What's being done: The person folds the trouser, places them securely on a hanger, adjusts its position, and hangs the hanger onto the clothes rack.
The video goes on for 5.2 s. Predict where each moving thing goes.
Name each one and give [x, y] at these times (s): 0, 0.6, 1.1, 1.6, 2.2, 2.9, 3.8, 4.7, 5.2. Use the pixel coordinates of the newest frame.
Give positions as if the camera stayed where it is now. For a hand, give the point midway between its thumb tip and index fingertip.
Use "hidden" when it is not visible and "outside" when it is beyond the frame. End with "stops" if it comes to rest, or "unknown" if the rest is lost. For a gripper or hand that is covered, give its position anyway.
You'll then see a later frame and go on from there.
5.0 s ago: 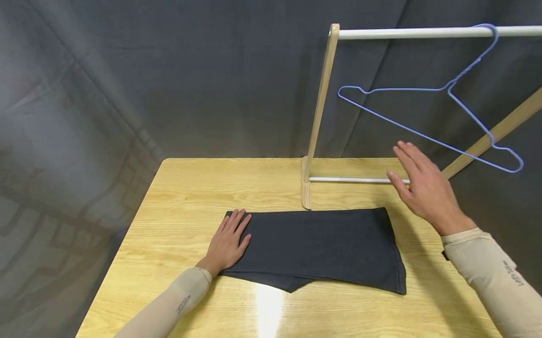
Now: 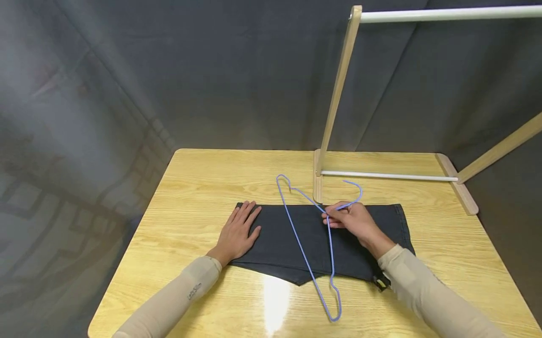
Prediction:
blue wire hanger: hidden [326, 222] [327, 221] [322, 224] [295, 230] [289, 231] [293, 229] stops
dark grey trousers: [320, 242] [320, 242] [320, 242] [320, 242] [320, 242] [320, 242] [324, 241] [334, 241] [335, 241]

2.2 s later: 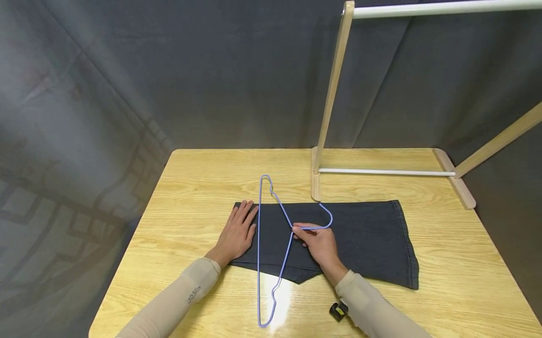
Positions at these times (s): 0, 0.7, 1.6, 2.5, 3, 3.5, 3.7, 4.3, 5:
dark grey trousers: [321, 241] [321, 241] [323, 239] [333, 239] stops
left hand: [258, 218] [246, 215] [243, 228] [271, 237] [276, 246] [278, 239] [281, 234] [286, 232] [294, 259]

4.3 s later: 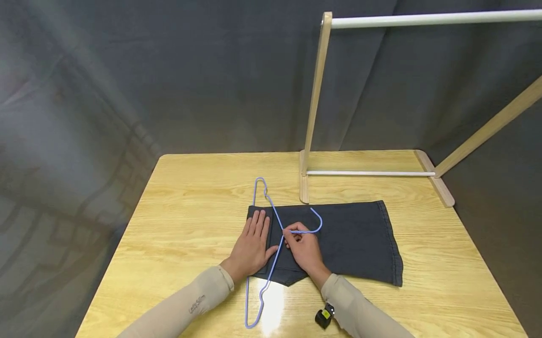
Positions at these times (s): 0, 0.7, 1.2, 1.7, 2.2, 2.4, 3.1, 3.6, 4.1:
blue wire hanger: [284, 232] [283, 232] [264, 224] [265, 225] [222, 223] [214, 225] [226, 233] [220, 237] [222, 238]
left hand: [276, 234] [284, 261] [269, 251] [272, 248] [236, 244] [229, 245] [234, 255] stops
right hand: [286, 232] [286, 233] [283, 238] [285, 235] [279, 244] [278, 255] [266, 245] [260, 241] [253, 236]

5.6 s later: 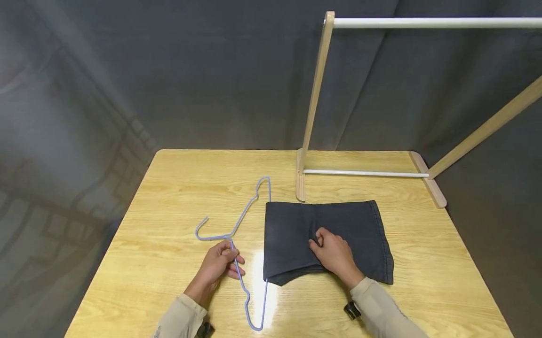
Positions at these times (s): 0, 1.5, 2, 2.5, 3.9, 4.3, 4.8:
blue wire hanger: [230, 238] [227, 236] [227, 237] [229, 237] [216, 238] stops
dark grey trousers: [322, 239] [303, 237] [309, 235] [311, 238] [280, 238] [280, 236] [290, 241]
left hand: [240, 256] [237, 255] [236, 254] [238, 253] [224, 255] stops
right hand: [317, 246] [288, 237] [297, 224] [328, 243] [293, 242] [286, 231] [335, 246]

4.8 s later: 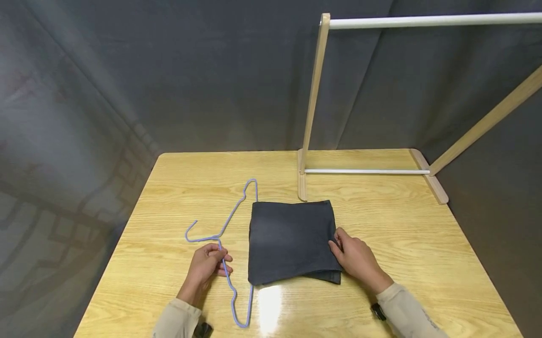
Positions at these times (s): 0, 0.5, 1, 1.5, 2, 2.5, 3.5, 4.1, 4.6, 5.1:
blue wire hanger: [218, 238] [218, 239] [210, 238] [211, 238] [211, 238] [212, 239] [213, 237] [211, 231] stops
dark grey trousers: [292, 240] [290, 240] [274, 240] [271, 235] [282, 233] [283, 239] [283, 239] [279, 236] stops
left hand: [228, 254] [225, 254] [217, 254] [219, 253] [218, 252] [219, 253] [226, 243] [259, 272] [250, 242] [247, 204]
right hand: [337, 244] [331, 242] [314, 243] [292, 233] [320, 224] [325, 233] [321, 216] [316, 203] [320, 238] [324, 258]

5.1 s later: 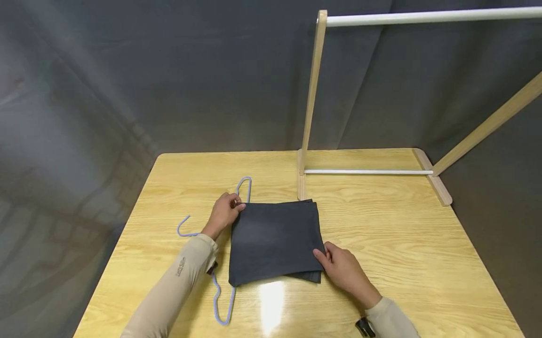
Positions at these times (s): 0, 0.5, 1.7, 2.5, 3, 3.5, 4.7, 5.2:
left hand: [245, 206] [269, 227] [261, 213] [214, 213] [214, 219] [263, 227] [275, 238] [274, 235]
right hand: [323, 261] [308, 242] [282, 228] [284, 228] [284, 227] [284, 227] [274, 227] [275, 247]

